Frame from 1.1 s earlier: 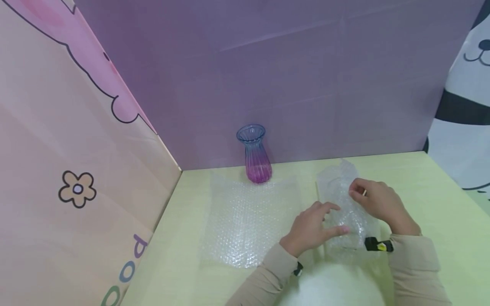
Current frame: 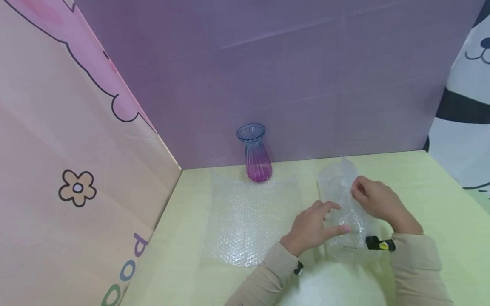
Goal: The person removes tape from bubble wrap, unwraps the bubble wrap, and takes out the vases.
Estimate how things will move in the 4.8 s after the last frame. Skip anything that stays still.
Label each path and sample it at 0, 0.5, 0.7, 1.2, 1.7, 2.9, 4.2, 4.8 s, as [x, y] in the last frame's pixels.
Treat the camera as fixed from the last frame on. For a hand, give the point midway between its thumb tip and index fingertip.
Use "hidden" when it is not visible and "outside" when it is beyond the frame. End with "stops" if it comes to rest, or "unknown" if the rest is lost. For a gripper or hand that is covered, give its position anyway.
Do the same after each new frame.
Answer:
clear bubble wrap sheet: [347, 209] [347, 209] [347, 209] [348, 210] [349, 211] [357, 211] [363, 211] [367, 215]
right hand: [355, 190] [358, 188] [362, 184] [361, 185] [364, 185] [384, 193] [406, 198] [423, 210]

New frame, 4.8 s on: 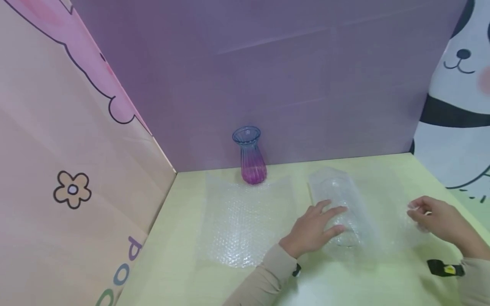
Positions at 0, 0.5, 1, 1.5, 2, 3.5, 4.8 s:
left hand: [347, 216] [347, 216] [348, 216] [347, 216] [348, 217] [351, 226] [337, 212]

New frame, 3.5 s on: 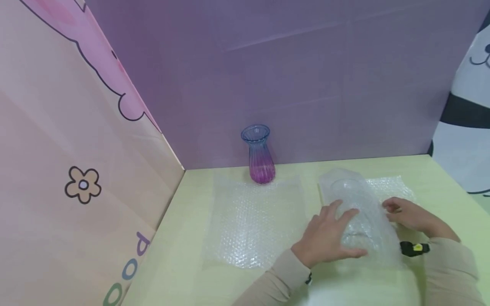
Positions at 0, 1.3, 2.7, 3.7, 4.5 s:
clear bubble wrap sheet: [366, 216] [363, 216] [358, 213] [353, 213] [348, 214]
left hand: [363, 230] [349, 215] [336, 195] [318, 185] [307, 181]

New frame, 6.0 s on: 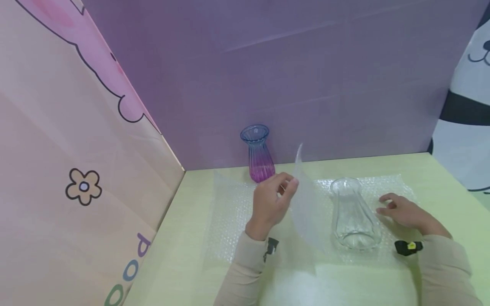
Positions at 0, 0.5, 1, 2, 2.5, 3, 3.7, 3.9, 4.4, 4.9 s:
clear bubble wrap sheet: [342, 214] [339, 215] [337, 215] [334, 216] stops
left hand: [297, 182] [288, 182] [280, 183] [264, 185] [258, 192] [256, 200] [258, 207] [259, 208] [263, 208] [268, 207]

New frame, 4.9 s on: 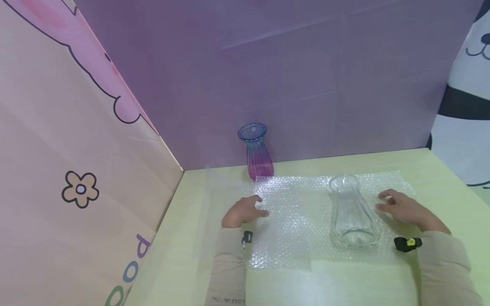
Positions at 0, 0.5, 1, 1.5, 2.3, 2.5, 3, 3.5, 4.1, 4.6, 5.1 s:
left hand: [267, 206] [275, 209] [285, 213] [291, 216] [298, 217] unknown
right hand: [380, 201] [380, 201] [379, 201] [380, 201] [379, 201] [379, 200] [374, 196] [363, 193] [359, 193] [358, 195] [356, 199]

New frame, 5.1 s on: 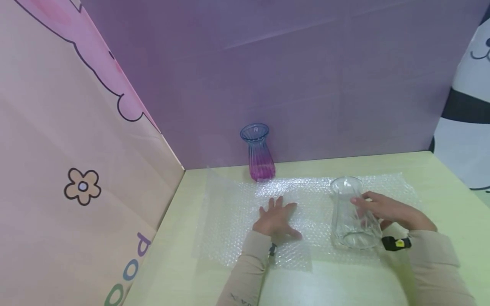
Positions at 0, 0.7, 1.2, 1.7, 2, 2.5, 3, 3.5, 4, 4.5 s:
clear glass vase: [354, 214] [354, 214] [355, 214] [355, 214] [356, 213] [356, 210] [354, 204] [354, 196] [352, 193] [352, 190]
right hand: [358, 201] [358, 199] [360, 197] [360, 197] [361, 195] [362, 192] [362, 189] [364, 183] stops

